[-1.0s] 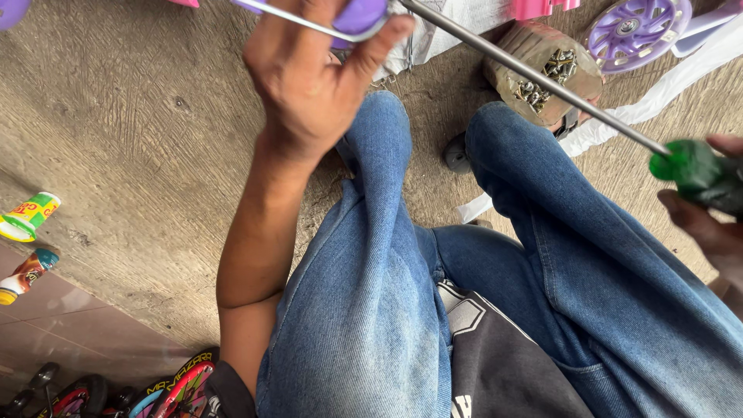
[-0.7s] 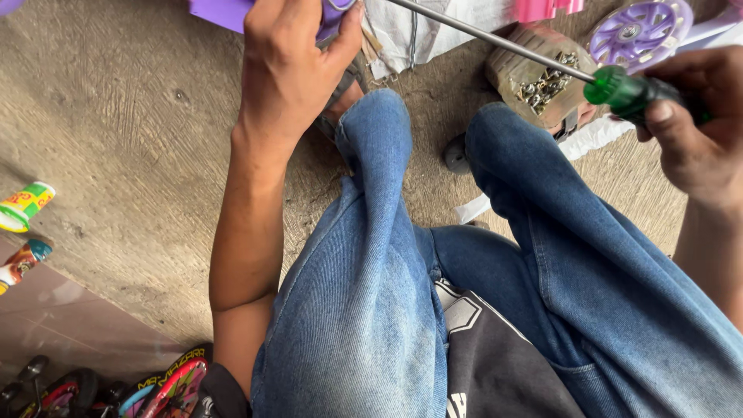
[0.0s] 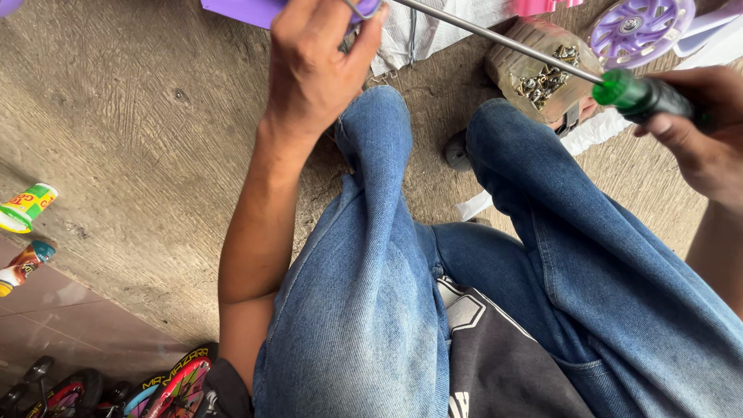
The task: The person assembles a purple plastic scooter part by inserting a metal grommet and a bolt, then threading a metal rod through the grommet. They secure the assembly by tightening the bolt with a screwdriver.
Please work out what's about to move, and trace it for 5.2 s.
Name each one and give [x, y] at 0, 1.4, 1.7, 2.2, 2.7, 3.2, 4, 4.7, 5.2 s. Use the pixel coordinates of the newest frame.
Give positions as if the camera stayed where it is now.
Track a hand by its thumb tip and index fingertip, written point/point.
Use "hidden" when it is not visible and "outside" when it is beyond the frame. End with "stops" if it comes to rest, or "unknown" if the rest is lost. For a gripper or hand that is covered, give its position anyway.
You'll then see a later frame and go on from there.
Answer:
green-handled screwdriver: [563, 66] [486, 93] [486, 91] [515, 109] [494, 121] [518, 124] [524, 123] [518, 127] [506, 123]
purple plastic fender with metal rod stay: [267, 9] [259, 29] [251, 33] [277, 23] [273, 42] outside outside [287, 0] [284, 6]
left hand: [377, 11]/outside [310, 40]/[297, 12] [307, 33]/[293, 3] [327, 34]/[314, 10] [320, 49]/[303, 16] [274, 22]/outside [301, 26]/outside [319, 37]/outside [309, 35]/outside
right hand: [648, 119]/[652, 81] [549, 128]/[553, 97] [548, 133]/[551, 112] [573, 155]/[595, 106] [584, 131]/[541, 132] [575, 178]/[576, 129] [571, 182]/[594, 128] [572, 197]/[602, 131] [560, 184]/[597, 133]

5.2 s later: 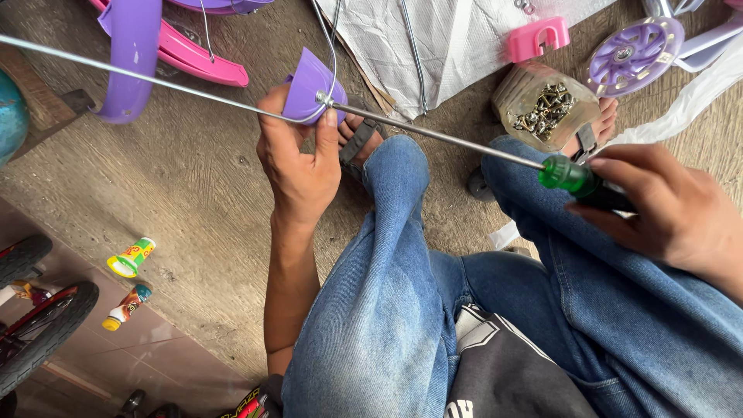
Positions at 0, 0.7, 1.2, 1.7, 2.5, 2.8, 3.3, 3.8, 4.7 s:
green-handled screwdriver: [505, 157] [515, 155] [533, 174] [551, 171] outside outside stops
purple plastic fender with metal rod stay: [311, 91] [300, 88] [298, 99] [327, 97] [381, 109] [460, 118] [535, 52] [168, 59] outside
left hand: [332, 108]/[304, 85] [327, 105]/[304, 88] [354, 115]/[331, 100] [364, 114]/[339, 93] [405, 135]/[326, 47] [441, 155]/[433, 98] [499, 197]/[503, 132] [256, 114]/[224, 103] [429, 94]/[406, 31]
right hand: [579, 207]/[605, 155] [598, 197]/[608, 159] [622, 162]/[580, 193] [620, 212]/[627, 168] [601, 70]/outside [490, 198]/[473, 158] [570, 93]/[549, 41] [531, 142]/[510, 110] [567, 95]/[584, 4]

